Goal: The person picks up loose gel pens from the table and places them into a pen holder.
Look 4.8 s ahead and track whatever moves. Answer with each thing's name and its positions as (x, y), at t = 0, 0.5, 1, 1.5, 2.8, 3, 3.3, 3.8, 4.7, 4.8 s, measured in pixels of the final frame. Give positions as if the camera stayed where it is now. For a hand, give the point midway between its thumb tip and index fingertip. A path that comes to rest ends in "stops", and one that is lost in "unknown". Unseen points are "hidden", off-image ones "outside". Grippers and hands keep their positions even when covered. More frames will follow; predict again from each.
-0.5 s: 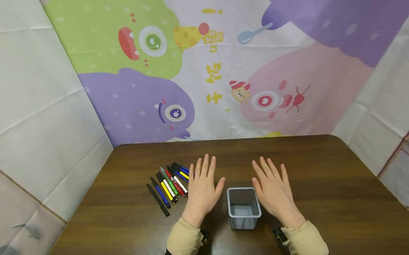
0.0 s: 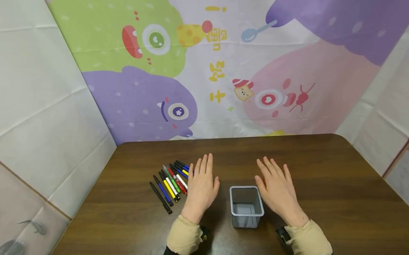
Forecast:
blue gel pen with black grip: (187, 167) (187, 167) (187, 167) (189, 169) (189, 165) (192, 164) (195, 165) (206, 161) (211, 173) (210, 171)
left hand: (213, 164) (197, 168) (204, 170) (201, 175) (202, 169) (203, 167) (204, 164) (206, 157) (200, 152) (197, 151)
right hand: (252, 167) (259, 183) (250, 201) (246, 197) (242, 200) stops

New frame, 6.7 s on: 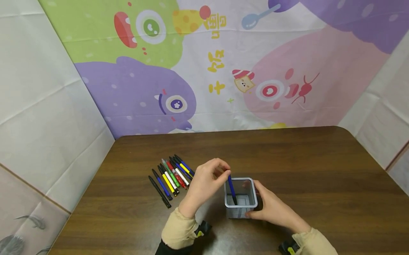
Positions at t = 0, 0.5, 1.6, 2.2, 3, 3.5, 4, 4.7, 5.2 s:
left hand: (227, 169) (226, 170) (225, 170) (219, 163) (201, 172) (199, 176) (195, 176) (197, 176) (202, 167)

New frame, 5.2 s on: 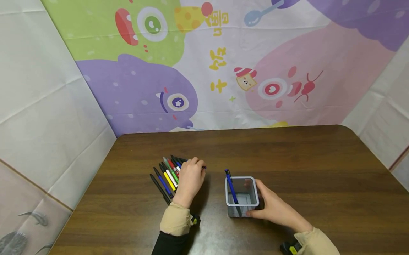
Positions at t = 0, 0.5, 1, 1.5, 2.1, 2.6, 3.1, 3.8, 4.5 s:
blue gel pen with black grip: (192, 163) (200, 161) (202, 158) (205, 168) (209, 166) (208, 163) (214, 166) (227, 179) (231, 190)
left hand: (203, 166) (201, 159) (201, 155) (201, 153) (201, 150) (196, 147) (199, 147) (215, 157) (222, 167)

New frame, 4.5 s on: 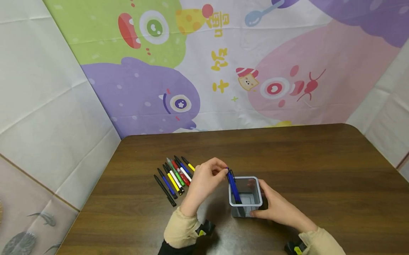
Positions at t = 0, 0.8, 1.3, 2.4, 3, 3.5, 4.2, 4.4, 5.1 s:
yellow gel pen with black grip: (192, 169) (192, 169) (192, 169) (192, 169) (192, 169) (193, 168) (195, 166) (198, 162) (210, 168)
left hand: (225, 167) (226, 171) (226, 171) (217, 167) (202, 171) (202, 175) (205, 170) (205, 163) (202, 149)

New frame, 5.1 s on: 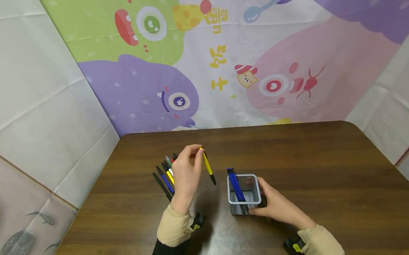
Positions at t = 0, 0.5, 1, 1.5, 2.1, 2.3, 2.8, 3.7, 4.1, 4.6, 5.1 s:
yellow gel pen with black grip: (208, 166) (213, 166) (224, 175) (231, 184) (235, 190) stops
left hand: (201, 147) (200, 147) (212, 154) (222, 162) (225, 166) (226, 167) (225, 167) (209, 164) (205, 171) (200, 176) (195, 174)

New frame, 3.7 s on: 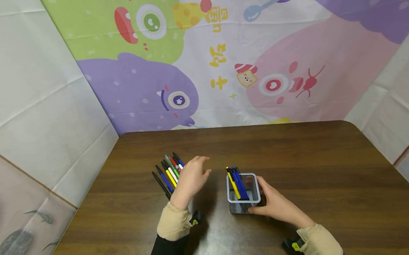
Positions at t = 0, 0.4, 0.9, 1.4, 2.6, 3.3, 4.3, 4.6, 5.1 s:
blue gel pen with black grip: (182, 164) (182, 164) (182, 164) (182, 164) (185, 166) (204, 160) (213, 158) (218, 161) (225, 169)
left hand: (208, 163) (204, 170) (200, 175) (195, 174) (196, 176) (208, 158) (205, 148) (206, 149) (217, 152)

